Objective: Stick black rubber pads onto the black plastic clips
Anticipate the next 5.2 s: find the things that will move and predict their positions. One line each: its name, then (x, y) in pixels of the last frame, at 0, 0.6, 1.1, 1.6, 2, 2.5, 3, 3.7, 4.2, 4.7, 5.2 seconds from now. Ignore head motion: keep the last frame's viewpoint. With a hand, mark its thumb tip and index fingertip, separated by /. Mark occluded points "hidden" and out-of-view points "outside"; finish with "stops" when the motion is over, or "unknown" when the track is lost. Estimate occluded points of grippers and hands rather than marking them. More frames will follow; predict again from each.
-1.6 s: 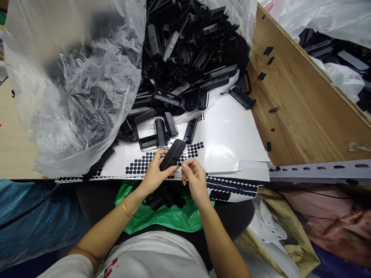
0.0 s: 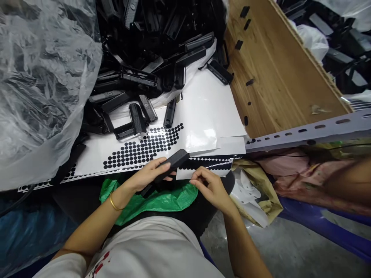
black plastic clip: (171, 164) (147, 154) (130, 137) (154, 145) (154, 145) (153, 144) (152, 144) hidden hidden hidden hidden
black plastic clip: (137, 118) (137, 118) (137, 118) (137, 118) (137, 118) (137, 118) (137, 118) (140, 113) (149, 143) (156, 155) (154, 154)
sheet of oblong black pads: (206, 166) (167, 118) (199, 167) stops
left hand: (174, 165)/(176, 167) (144, 149)/(151, 147) (128, 147)/(136, 141) (152, 151)/(159, 146) (153, 151)/(159, 145) (159, 155)/(159, 147) (157, 155)/(157, 145) (146, 123)/(137, 105) (146, 140)/(145, 149) (156, 151)/(157, 148) (155, 151)/(155, 149)
right hand: (190, 178)/(193, 182) (155, 152)/(161, 158) (159, 192)/(166, 194) (156, 150)/(160, 154) (156, 149)/(159, 153) (156, 150)/(157, 153) (154, 151)/(156, 154) (168, 147)/(167, 147) (170, 146)/(169, 146) (159, 150)/(162, 154) (158, 152)/(160, 156)

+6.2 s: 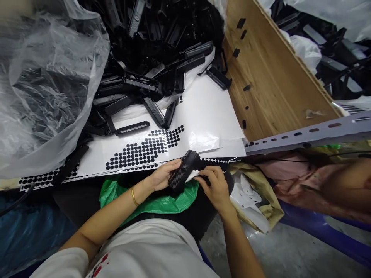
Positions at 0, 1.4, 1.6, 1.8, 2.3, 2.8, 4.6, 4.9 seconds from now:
black plastic clip: (184, 171) (154, 171) (154, 171) (154, 171) (152, 173) (150, 174) hidden hidden
sheet of oblong black pads: (212, 165) (204, 164) (204, 164) (204, 164) (204, 164) (204, 164) hidden hidden
left hand: (184, 163)/(185, 165) (157, 162)/(161, 159) (157, 162)/(161, 159) (157, 163)/(161, 159) (164, 163)/(163, 159) (160, 173)/(160, 167) (147, 146)/(147, 139) (146, 146)/(146, 139)
right hand: (197, 174)/(197, 173) (167, 154)/(169, 159) (167, 154)/(169, 160) (167, 154)/(169, 159) (165, 154)/(166, 159) (174, 151)/(175, 147) unknown

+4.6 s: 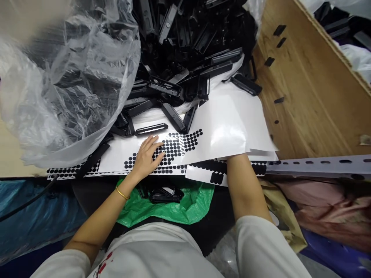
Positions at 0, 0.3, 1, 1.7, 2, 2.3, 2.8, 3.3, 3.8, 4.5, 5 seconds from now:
black plastic clip: (151, 129) (151, 129) (157, 134) (172, 165) (171, 164) (172, 165) (184, 169) (176, 180) (174, 182) (172, 183) hidden
left hand: (163, 152)/(163, 145) (163, 152)/(163, 144) (160, 136)/(158, 139) (172, 149)/(171, 155) (171, 149)/(170, 154) (175, 153)/(171, 158) (186, 156)/(189, 158) (182, 166)/(183, 160) (181, 168)/(182, 162) (180, 181)/(182, 173) (171, 116)/(181, 116)

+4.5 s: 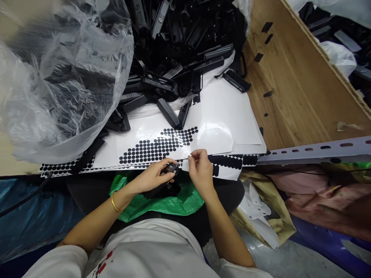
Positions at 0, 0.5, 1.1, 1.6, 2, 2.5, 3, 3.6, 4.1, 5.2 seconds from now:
black plastic clip: (168, 113) (172, 116) (162, 147) (166, 156) (165, 156) (167, 165) (180, 169) (164, 168) (166, 169) (164, 173)
left hand: (176, 172)/(179, 165) (166, 110)/(176, 111) (163, 138)/(162, 142) (166, 148)/(167, 149) (165, 149)/(165, 151) (173, 159)/(166, 164) (185, 158)/(185, 158) (166, 154)/(168, 152) (171, 155)/(171, 155) (177, 166)/(174, 162)
right hand: (189, 157)/(189, 157) (179, 148)/(177, 147) (174, 150)/(176, 154) (170, 153)/(172, 158) (172, 156)/(173, 159) (214, 168)/(215, 167) (202, 167)/(204, 172) (198, 163)/(197, 168) (191, 165)/(192, 169) (177, 160)/(179, 162)

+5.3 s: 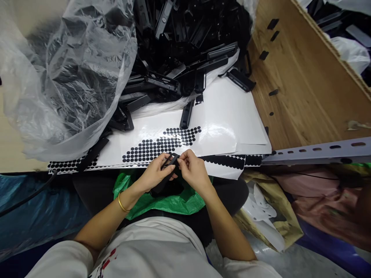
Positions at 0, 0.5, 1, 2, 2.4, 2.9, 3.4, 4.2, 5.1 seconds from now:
black plastic clip: (186, 114) (187, 114) (175, 138) (172, 156) (170, 158) (170, 158) (171, 174) (171, 175) hidden
left hand: (178, 165)/(175, 162) (190, 123)/(188, 119) (173, 135)/(171, 141) (174, 151)/(171, 155) (172, 147)/(173, 152) (173, 147)/(174, 150) (178, 162)/(182, 153) (181, 165)/(180, 154) (140, 130)/(132, 119)
right hand: (179, 160)/(180, 161) (192, 149)/(190, 150) (191, 145)/(190, 145) (176, 154)/(177, 158) (204, 158)/(204, 160) (199, 166)/(199, 170) (185, 159)/(189, 165) (184, 159)/(186, 163) (194, 154)/(195, 156)

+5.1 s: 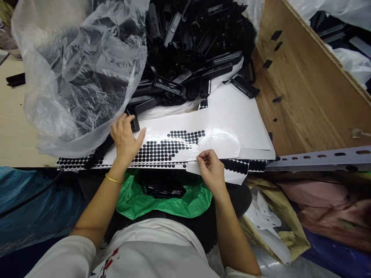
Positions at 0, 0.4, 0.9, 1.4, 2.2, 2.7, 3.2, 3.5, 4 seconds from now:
black plastic clip: (133, 120) (140, 127) (153, 132) (176, 154) (173, 148) (173, 147) (174, 149) (179, 160) (181, 166)
black plastic clip: hidden (128, 123) (131, 131) stops
left hand: (146, 131)/(140, 121) (148, 137)/(145, 136) (154, 140)/(156, 139) (173, 159)/(173, 160) (171, 149)/(170, 152) (171, 149)/(171, 151) (169, 147)/(173, 152) (178, 156)/(178, 154) (179, 161)/(181, 155)
right hand: (198, 157)/(199, 158) (176, 158)/(175, 160) (176, 154)/(178, 158) (181, 151)/(182, 155) (194, 169)/(190, 166) (198, 180)/(196, 179) (195, 161)/(194, 160) (193, 163)/(195, 167) (193, 153)/(195, 160)

